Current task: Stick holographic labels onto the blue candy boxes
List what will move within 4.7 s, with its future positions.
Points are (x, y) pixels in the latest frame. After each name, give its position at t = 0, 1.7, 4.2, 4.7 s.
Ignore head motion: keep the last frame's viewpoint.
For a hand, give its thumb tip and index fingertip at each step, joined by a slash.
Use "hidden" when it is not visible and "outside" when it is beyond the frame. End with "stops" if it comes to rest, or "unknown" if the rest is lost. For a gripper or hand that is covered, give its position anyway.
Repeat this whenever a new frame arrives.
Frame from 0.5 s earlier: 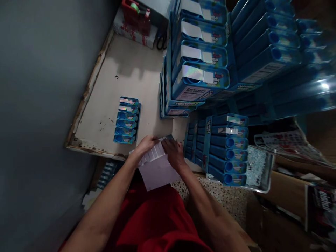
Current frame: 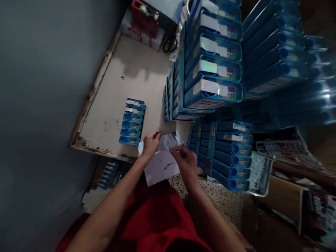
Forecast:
white label backing sheet: (162, 161) (149, 157) (160, 166) (162, 168)
holographic label strip: (177, 148) (130, 119) stops
holographic label strip: (169, 166) (136, 132) (128, 125) (128, 125)
left hand: (161, 133)/(164, 134) (126, 119)/(122, 117) (170, 140)/(168, 140) (173, 143)/(170, 144)
right hand: (171, 150)/(171, 152) (135, 117)/(145, 118) (173, 145)/(173, 147) (174, 145)/(169, 138)

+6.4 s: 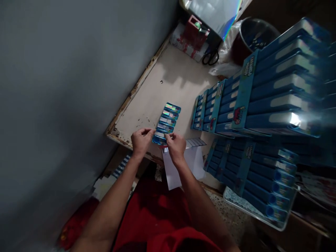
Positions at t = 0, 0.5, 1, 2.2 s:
holographic label strip: (164, 147) (164, 148) (167, 148) (156, 140)
left hand: (154, 130)/(153, 131) (153, 128)/(153, 130) (156, 129)/(151, 128) (151, 137)/(149, 139)
right hand: (166, 133)/(166, 137) (166, 132)/(166, 136) (166, 133)/(173, 136) (164, 140)/(168, 139)

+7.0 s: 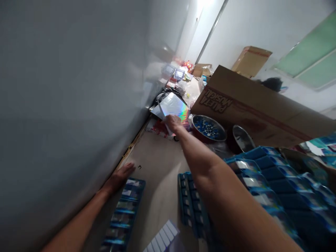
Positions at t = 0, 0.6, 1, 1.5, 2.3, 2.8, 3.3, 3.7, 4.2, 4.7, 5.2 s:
left hand: (127, 174)/(136, 170) outside unknown

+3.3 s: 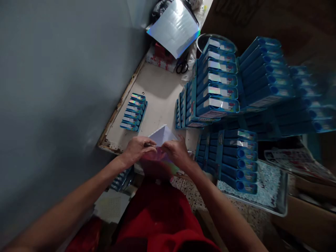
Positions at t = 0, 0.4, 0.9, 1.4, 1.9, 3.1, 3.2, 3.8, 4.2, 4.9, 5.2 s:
full holographic label sheet: (158, 162) (160, 160) (155, 162) (160, 163) (159, 159) (167, 159) (169, 158) (165, 158) (167, 155) (174, 154) (174, 154)
holographic label strip: hidden hidden hidden hidden hidden hidden hidden (150, 142) (174, 153) (249, 159) (241, 152)
holographic label strip: hidden hidden hidden hidden hidden hidden hidden hidden (179, 175) (257, 182) (248, 170)
left hand: (156, 147)/(155, 147) (153, 146)/(154, 143) (148, 147)/(148, 143) (151, 147)/(148, 148) (152, 141)/(147, 141) (156, 136)/(151, 137) (156, 136)/(151, 138) (149, 135)/(147, 137) (156, 132)/(155, 128) (250, 157)/(237, 160) (242, 150)/(231, 152)
right hand: (162, 148)/(161, 152) (157, 146)/(156, 148) (157, 146)/(156, 145) (157, 147)/(158, 148) (156, 142)/(155, 144) (153, 141)/(151, 137) (154, 140)/(153, 139) (152, 144)/(151, 145) (180, 158)/(179, 162) (263, 160)/(258, 167) (249, 151)/(248, 156)

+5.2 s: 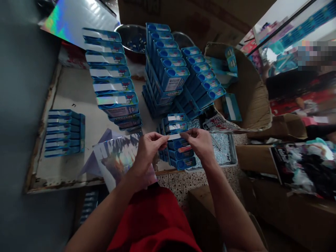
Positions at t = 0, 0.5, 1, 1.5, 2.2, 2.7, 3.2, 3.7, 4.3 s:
full holographic label sheet: (120, 162) (120, 162) (120, 162) (120, 162) (127, 165) (122, 165) (119, 171) (120, 168) (120, 168)
holographic label strip: (184, 149) (190, 146) (185, 154) (178, 146) stops
left hand: (170, 135)/(166, 140) (166, 136)/(160, 138) (183, 152)/(178, 155) (175, 146)/(171, 150) (125, 143)/(121, 139) (102, 147)/(102, 148) (100, 149)/(100, 156) stops
right hand: (180, 133)/(183, 137) (187, 130)/(197, 135) (183, 132)/(191, 138) (182, 141)/(192, 136) unknown

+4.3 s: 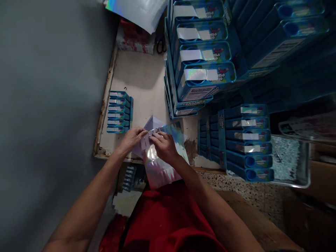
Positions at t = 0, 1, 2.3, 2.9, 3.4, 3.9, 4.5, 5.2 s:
full holographic label sheet: (164, 155) (164, 152) (161, 152) (165, 151) (171, 149) stops
holographic label strip: hidden hidden (149, 133) (157, 146) (203, 173) (249, 190) (263, 180) (248, 160)
holographic label strip: hidden hidden hidden hidden (217, 203) (276, 236) (293, 227) (260, 180)
left hand: (147, 132)/(146, 137) (148, 129)/(147, 134) (149, 127)/(151, 130) (151, 121)/(151, 118) (195, 166)/(190, 165) (241, 184)/(227, 183) (254, 175)/(240, 174) (247, 160)/(236, 163)
right hand: (154, 143)/(150, 138) (154, 142)/(151, 137) (152, 141)/(149, 138) (165, 150)/(164, 151) (216, 185)/(214, 187) (281, 204)/(271, 205) (292, 189)/(279, 192) (259, 157)/(261, 162)

